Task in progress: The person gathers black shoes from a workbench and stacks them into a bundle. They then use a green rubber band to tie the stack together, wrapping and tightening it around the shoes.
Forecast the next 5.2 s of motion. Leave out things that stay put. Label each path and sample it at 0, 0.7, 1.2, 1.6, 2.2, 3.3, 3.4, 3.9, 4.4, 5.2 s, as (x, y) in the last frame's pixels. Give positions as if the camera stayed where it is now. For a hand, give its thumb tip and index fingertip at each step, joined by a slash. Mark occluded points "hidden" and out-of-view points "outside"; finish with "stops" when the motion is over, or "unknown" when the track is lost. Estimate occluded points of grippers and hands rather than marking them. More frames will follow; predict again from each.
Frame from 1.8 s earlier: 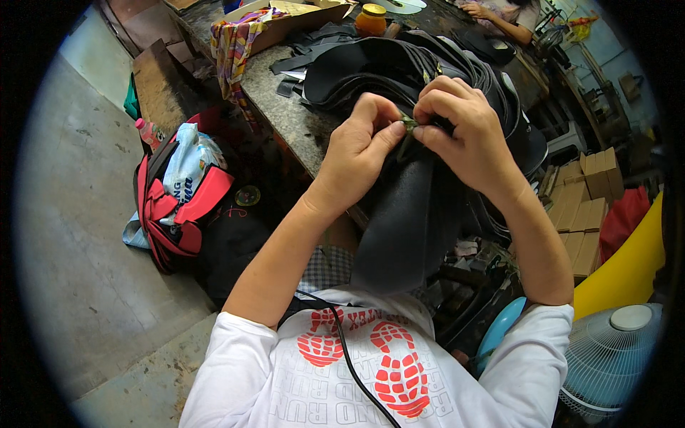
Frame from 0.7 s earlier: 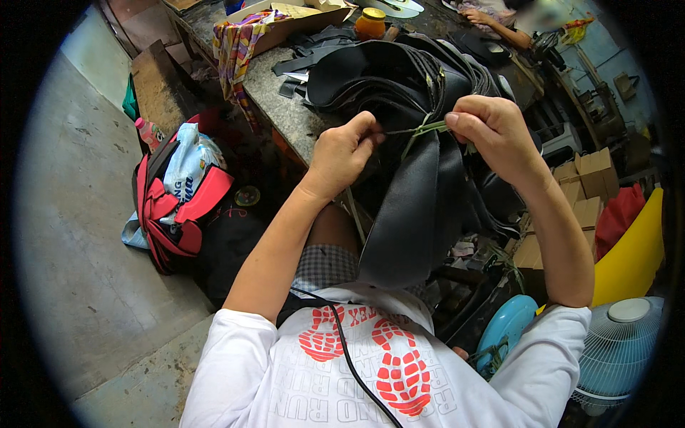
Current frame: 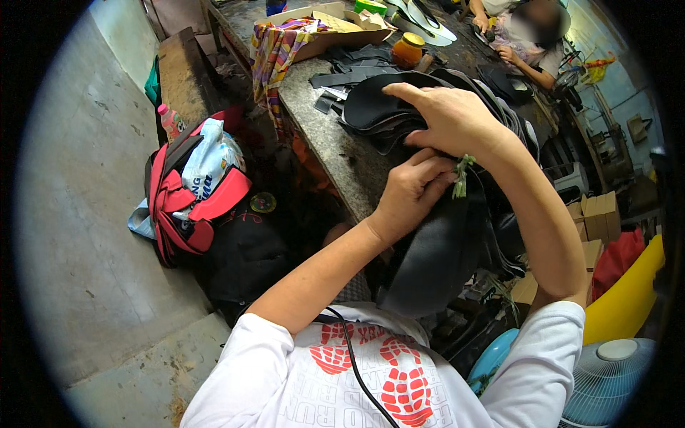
bundle of black shoe pieces: (447, 193) (460, 179) (455, 173) (457, 178) (456, 177) (452, 175) (452, 172) (460, 187) stops
green tying band: (461, 174) (490, 138) (464, 152) (467, 165) (455, 156) (454, 145) (444, 150) (438, 131) (386, 148) (414, 160)
blue-handled scissors: (335, 94) (335, 94) (363, 103) (362, 109) (368, 112) (468, 71) (506, 113) (492, 171) (448, 162) (482, 129)
left hand: (447, 174)/(453, 165) (475, 149)/(475, 142) (466, 155)/(466, 147) (463, 168)/(465, 159) (457, 160)/(454, 155) (454, 150)/(452, 151) (444, 147)/(447, 146) (434, 118)/(423, 115) (358, 125)/(357, 103) (350, 240)/(346, 231)
right hand: (415, 124)/(397, 83) (456, 93)/(441, 60) (391, 121)/(382, 107) (385, 129)/(386, 126) (392, 132)/(398, 121) (485, 105)/(470, 93) (511, 154)/(502, 126) (530, 200)/(537, 167) (489, 190)/(498, 153) (499, 159)/(511, 140)

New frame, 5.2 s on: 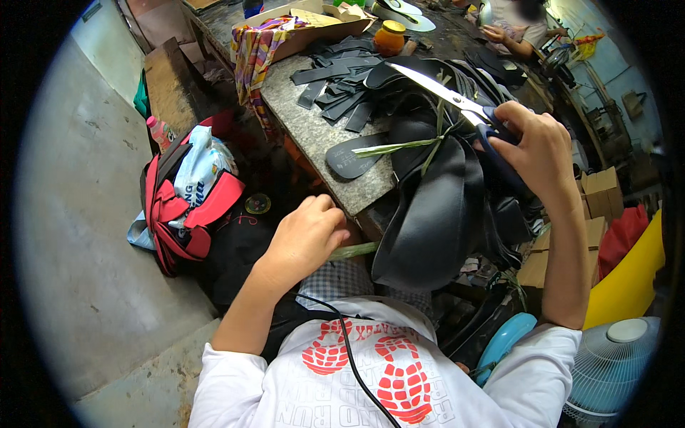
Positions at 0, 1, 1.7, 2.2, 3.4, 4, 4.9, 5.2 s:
green tying band: (401, 147) (401, 147) (381, 141) (385, 116) (391, 127) (390, 124) (402, 121) (390, 125)
blue-handled scissors: (467, 105) (336, 90) stops
black and grey leather tag: (355, 156) (369, 148) (371, 164) (369, 163) (377, 169) (376, 161) (391, 159) (386, 165)
short green band strip: (353, 251) (335, 267) stops
left hand: (343, 230)/(338, 221) (366, 161)/(360, 128) (367, 149)/(367, 131) (361, 142)/(355, 112) (384, 127)/(383, 128) (374, 144)/(361, 97) (386, 142)/(390, 119) (384, 121)/(390, 110)
right hand: (488, 136)/(500, 115) (337, 55)/(336, 46) (405, 142)/(396, 111) (401, 129)/(395, 120) (394, 133)/(393, 121) (402, 126)/(410, 121) (400, 125)/(402, 114) (397, 126)/(399, 117)

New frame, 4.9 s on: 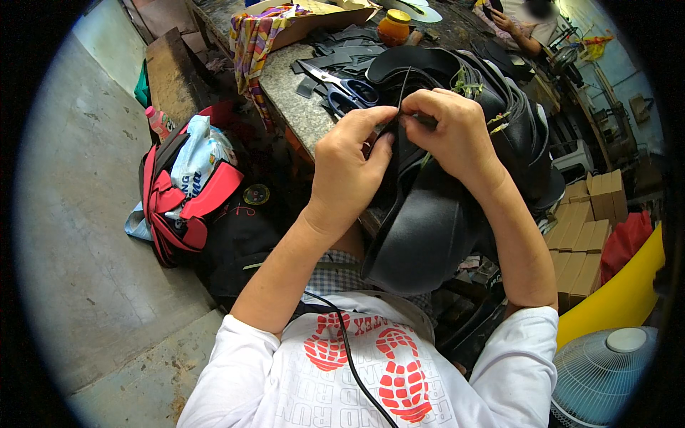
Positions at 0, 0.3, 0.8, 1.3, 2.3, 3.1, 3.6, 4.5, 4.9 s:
green tying band: (405, 116) (392, 119) (393, 115) (395, 111) (460, 178) (446, 113) (417, 103) (430, 124) (426, 119)
black and grey leather tag: (392, 155) (386, 161) (373, 169) (384, 169) (413, 150) (418, 161) (415, 149) (429, 144) (431, 142)
left hand: (387, 137)/(391, 112) (384, 115)/(391, 103) (389, 110)/(390, 111) (381, 96)/(380, 102) (430, 97)/(444, 88) (444, 127)/(445, 135) (421, 110)/(426, 127) (425, 115)/(432, 124) (424, 111)/(430, 120)
right hand: (402, 119)/(404, 108) (399, 120)/(401, 110) (397, 111)/(407, 107) (427, 123)/(422, 118) (455, 165)/(445, 146) (443, 126)/(451, 117) (434, 123)/(424, 83) (442, 123)/(440, 115) (436, 128)/(434, 116)

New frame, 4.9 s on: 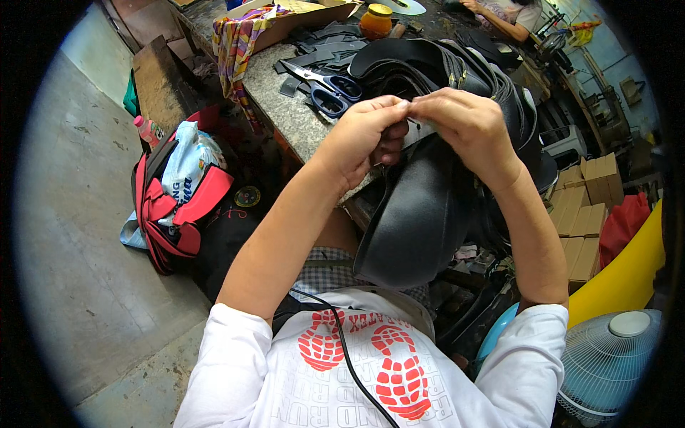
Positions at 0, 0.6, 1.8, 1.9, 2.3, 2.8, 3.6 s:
left hand: (406, 102)/(413, 110) (406, 106)/(416, 112) (407, 114)/(403, 102) (407, 110)/(405, 103) (405, 108)/(415, 105) (398, 120)/(397, 115) (409, 113)/(404, 112)
right hand: (420, 118)/(417, 105) (434, 126)/(443, 120) (417, 114)/(414, 103) (418, 112)/(415, 100) (422, 115)/(427, 106) (452, 115)/(457, 117) (436, 96)/(440, 104)

